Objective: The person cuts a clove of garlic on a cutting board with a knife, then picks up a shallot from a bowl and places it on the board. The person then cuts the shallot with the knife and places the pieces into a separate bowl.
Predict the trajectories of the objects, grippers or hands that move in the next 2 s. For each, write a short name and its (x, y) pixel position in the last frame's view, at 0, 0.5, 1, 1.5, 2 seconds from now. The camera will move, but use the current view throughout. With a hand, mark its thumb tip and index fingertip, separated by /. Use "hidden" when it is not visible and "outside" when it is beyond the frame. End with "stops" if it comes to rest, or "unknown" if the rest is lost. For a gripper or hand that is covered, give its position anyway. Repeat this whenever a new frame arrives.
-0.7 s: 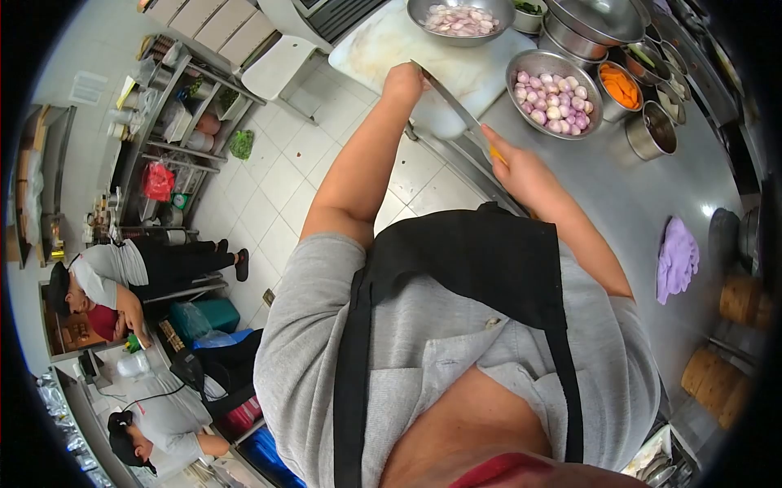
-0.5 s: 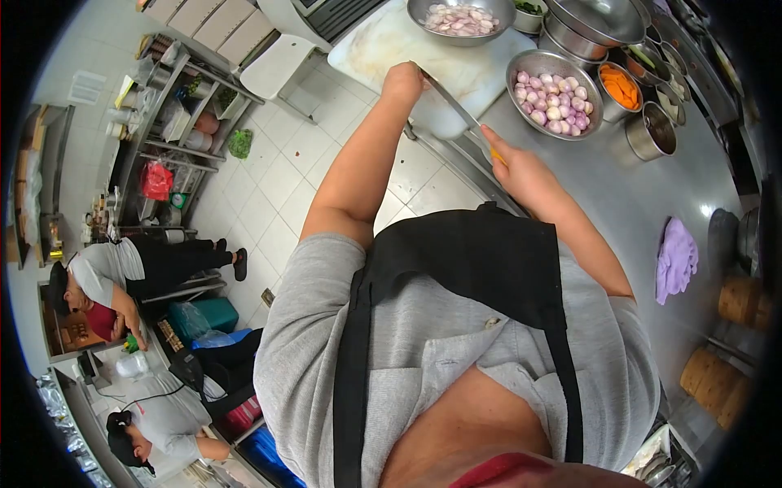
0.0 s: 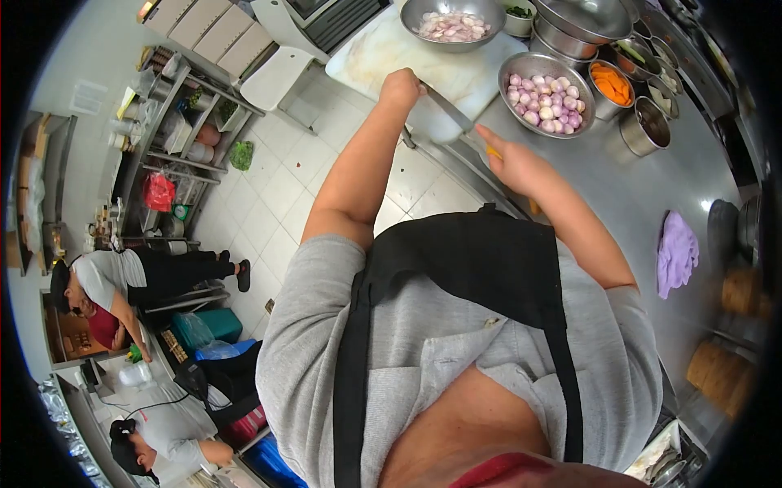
chef's knife with yellow handle: (472, 129) (481, 128) (469, 144) (462, 141) (455, 142)
left hand: (425, 89)/(414, 82) (415, 87)/(404, 85) (421, 96)/(400, 97) (422, 97)/(392, 97) (419, 94)/(395, 94)
right hand: (493, 153)/(480, 120) (494, 144)/(486, 119) (486, 155)/(478, 137) (478, 151)/(472, 134) (470, 152)/(464, 134)

